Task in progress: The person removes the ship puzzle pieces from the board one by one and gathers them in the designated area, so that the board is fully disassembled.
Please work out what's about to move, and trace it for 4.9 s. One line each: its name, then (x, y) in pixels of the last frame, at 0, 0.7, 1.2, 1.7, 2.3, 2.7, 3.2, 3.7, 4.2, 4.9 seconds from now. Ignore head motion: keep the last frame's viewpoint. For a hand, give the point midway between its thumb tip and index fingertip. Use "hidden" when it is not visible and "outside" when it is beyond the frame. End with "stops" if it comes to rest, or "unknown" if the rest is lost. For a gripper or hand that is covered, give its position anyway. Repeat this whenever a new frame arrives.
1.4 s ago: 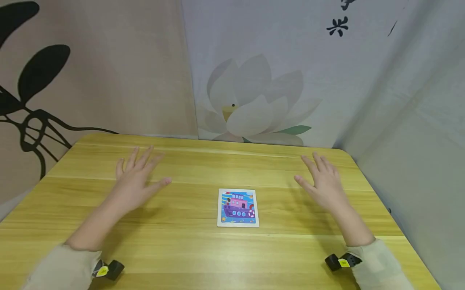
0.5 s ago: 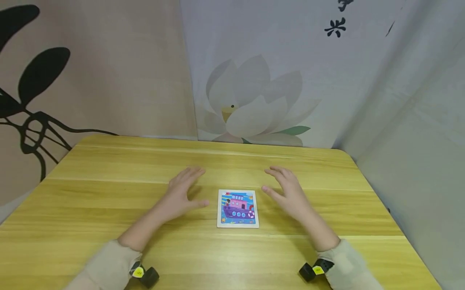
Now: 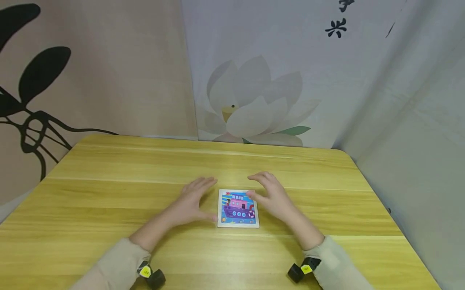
blue and white striped corner puzzle piece: (226, 197) (226, 197) (226, 197) (227, 198) (227, 197) (227, 197) (227, 196) (228, 194) (241, 188) (259, 189)
right hand: (243, 185) (225, 195) (221, 198) (221, 199) (221, 198) (221, 197) (223, 194) (226, 191) (237, 186) (256, 187)

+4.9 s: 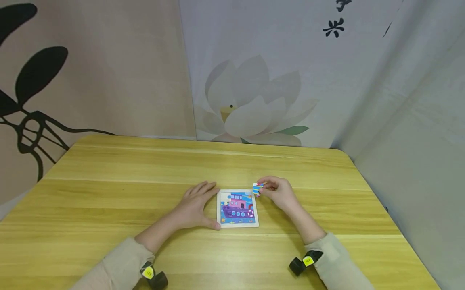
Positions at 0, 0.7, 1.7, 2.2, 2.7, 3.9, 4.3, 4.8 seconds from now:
right hand: (254, 187) (259, 190) (258, 190) (251, 187) (238, 193) (227, 199) stops

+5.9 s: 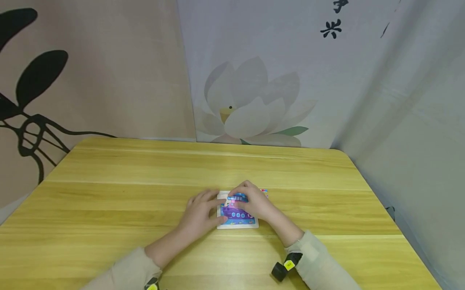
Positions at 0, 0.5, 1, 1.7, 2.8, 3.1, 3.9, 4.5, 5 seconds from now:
puzzle piece with ship cabin windows: (237, 197) (237, 196) (236, 197) (237, 196) (266, 189) (273, 189) (276, 192) stops
right hand: (228, 200) (228, 197) (228, 197) (230, 195) (261, 186) (267, 187) (270, 189) stops

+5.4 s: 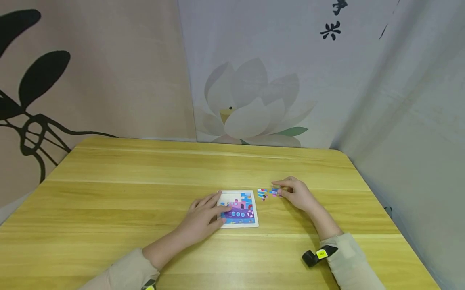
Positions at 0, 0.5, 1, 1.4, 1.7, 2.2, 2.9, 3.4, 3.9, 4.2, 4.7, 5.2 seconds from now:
blue sky corner puzzle piece: (247, 197) (247, 197) (247, 197) (247, 197) (247, 199) (248, 198) (244, 200) (245, 200) (246, 200) (252, 198) (272, 188) (288, 189)
right hand: (271, 187) (262, 186) (248, 195) (243, 199) (241, 201) (240, 202) (239, 206) (240, 204) (242, 198) (248, 194) (268, 184) (285, 184)

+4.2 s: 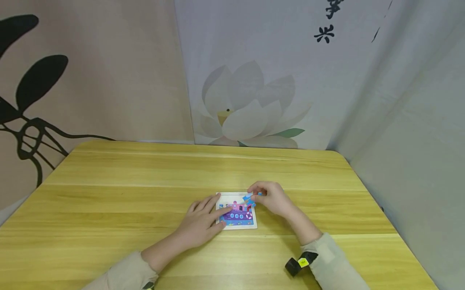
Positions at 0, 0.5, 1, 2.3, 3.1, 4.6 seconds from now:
blue sky corner puzzle piece: (250, 199) (269, 189) (285, 190) (289, 195) stops
right hand: (245, 195) (265, 184) (283, 185) (286, 192) (282, 185) (229, 205)

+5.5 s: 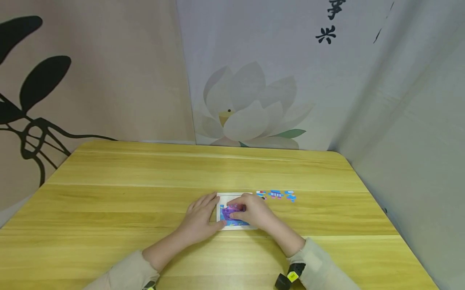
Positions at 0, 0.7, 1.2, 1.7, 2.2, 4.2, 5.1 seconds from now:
puzzle piece with purple ship bow: (226, 210) (226, 210) (227, 210) (228, 209) (231, 206) (264, 210) (265, 211)
right hand: (224, 210) (224, 210) (226, 208) (226, 206) (231, 202) (262, 207) (259, 205)

